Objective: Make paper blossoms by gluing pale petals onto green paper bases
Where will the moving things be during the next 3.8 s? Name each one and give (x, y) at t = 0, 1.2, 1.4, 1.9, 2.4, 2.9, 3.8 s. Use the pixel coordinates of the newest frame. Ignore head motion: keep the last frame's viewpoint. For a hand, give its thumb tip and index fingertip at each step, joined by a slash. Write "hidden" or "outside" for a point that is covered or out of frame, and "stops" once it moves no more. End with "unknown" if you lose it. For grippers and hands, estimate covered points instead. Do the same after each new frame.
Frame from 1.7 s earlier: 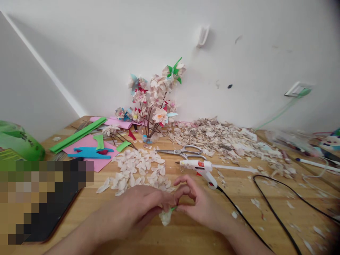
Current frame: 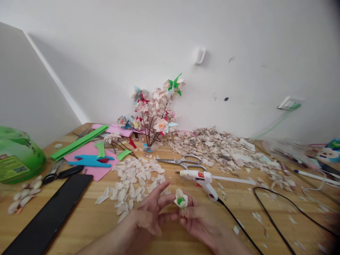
small pale blossom with green paper base: (181, 200) (180, 191) (173, 196) (166, 204) (163, 205) (136, 170) (166, 214)
left hand: (154, 236)/(172, 183) (152, 233)/(169, 181) (159, 221)/(164, 179) (175, 211)/(162, 185) (172, 205)/(162, 183) (144, 170)/(133, 158) (161, 222)/(177, 202)
right hand: (180, 214)/(179, 197) (181, 205)/(182, 191) (177, 204)/(184, 192) (177, 204)/(180, 205) (177, 203)/(174, 204) (183, 201)/(182, 201) unknown

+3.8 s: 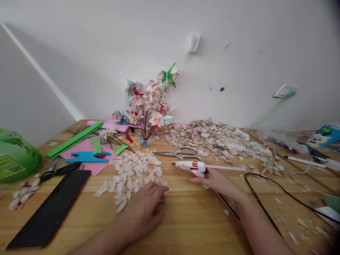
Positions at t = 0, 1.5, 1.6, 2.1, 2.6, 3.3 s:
small pale blossom with green paper base: (161, 202) (136, 198) (139, 199) (138, 198) stops
left hand: (157, 209)/(172, 191) (139, 163)/(149, 165) (138, 162)/(148, 164) (138, 164)/(146, 165) (137, 164)/(144, 164) (137, 164)/(143, 164)

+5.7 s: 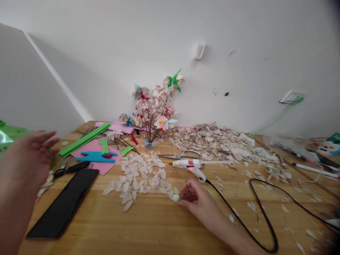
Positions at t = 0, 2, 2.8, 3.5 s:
small pale blossom with green paper base: (176, 198) (157, 205) stops
right hand: (181, 202)/(183, 195) (194, 176)/(196, 168) (190, 177)/(192, 167) (191, 176)/(191, 170)

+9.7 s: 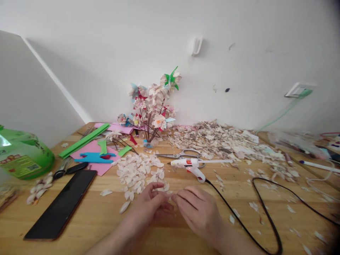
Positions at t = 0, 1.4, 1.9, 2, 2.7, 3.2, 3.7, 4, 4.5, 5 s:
white hot glue gun: (188, 164) (196, 170) (182, 193) stops
pale petal: (171, 198) (150, 180) (151, 179) stops
left hand: (171, 190)/(164, 185) (148, 179)/(139, 166) (149, 180)/(138, 164) (150, 180)/(139, 166) (150, 180)/(141, 168) stops
right hand: (179, 201)/(172, 201) (189, 178)/(188, 173) (174, 198)/(178, 199) (174, 199)/(179, 201) (174, 199)/(183, 203) stops

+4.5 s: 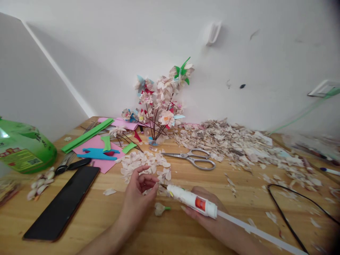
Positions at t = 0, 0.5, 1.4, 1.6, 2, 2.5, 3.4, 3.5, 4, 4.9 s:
small pale blossom with green paper base: (160, 209) (160, 209) (160, 209) (160, 209) (160, 209) (165, 210) (172, 217) (171, 217) (171, 218) (172, 204)
white hot glue gun: (193, 200) (194, 199) (205, 174) stops
pale petal: (160, 180) (161, 180) (153, 178) (152, 177) (153, 178) (152, 179) (168, 209) (167, 211) hidden hidden
left hand: (159, 183)/(149, 169) (160, 182)/(148, 169) (151, 176)/(141, 166) (151, 176)/(140, 166) (152, 178)/(142, 166) (152, 178)/(143, 165) (163, 207)/(163, 187) (163, 211)/(165, 188) (163, 214)/(167, 192) (160, 208)/(159, 176)
right hand: (184, 205)/(195, 212) (184, 203)/(195, 212) (200, 180)/(198, 176) (200, 180)/(206, 182) (198, 216)/(196, 210) (174, 209)/(170, 204) (172, 206)/(178, 203) (172, 206)/(177, 203) (173, 206)/(178, 203) (171, 204)/(181, 199)

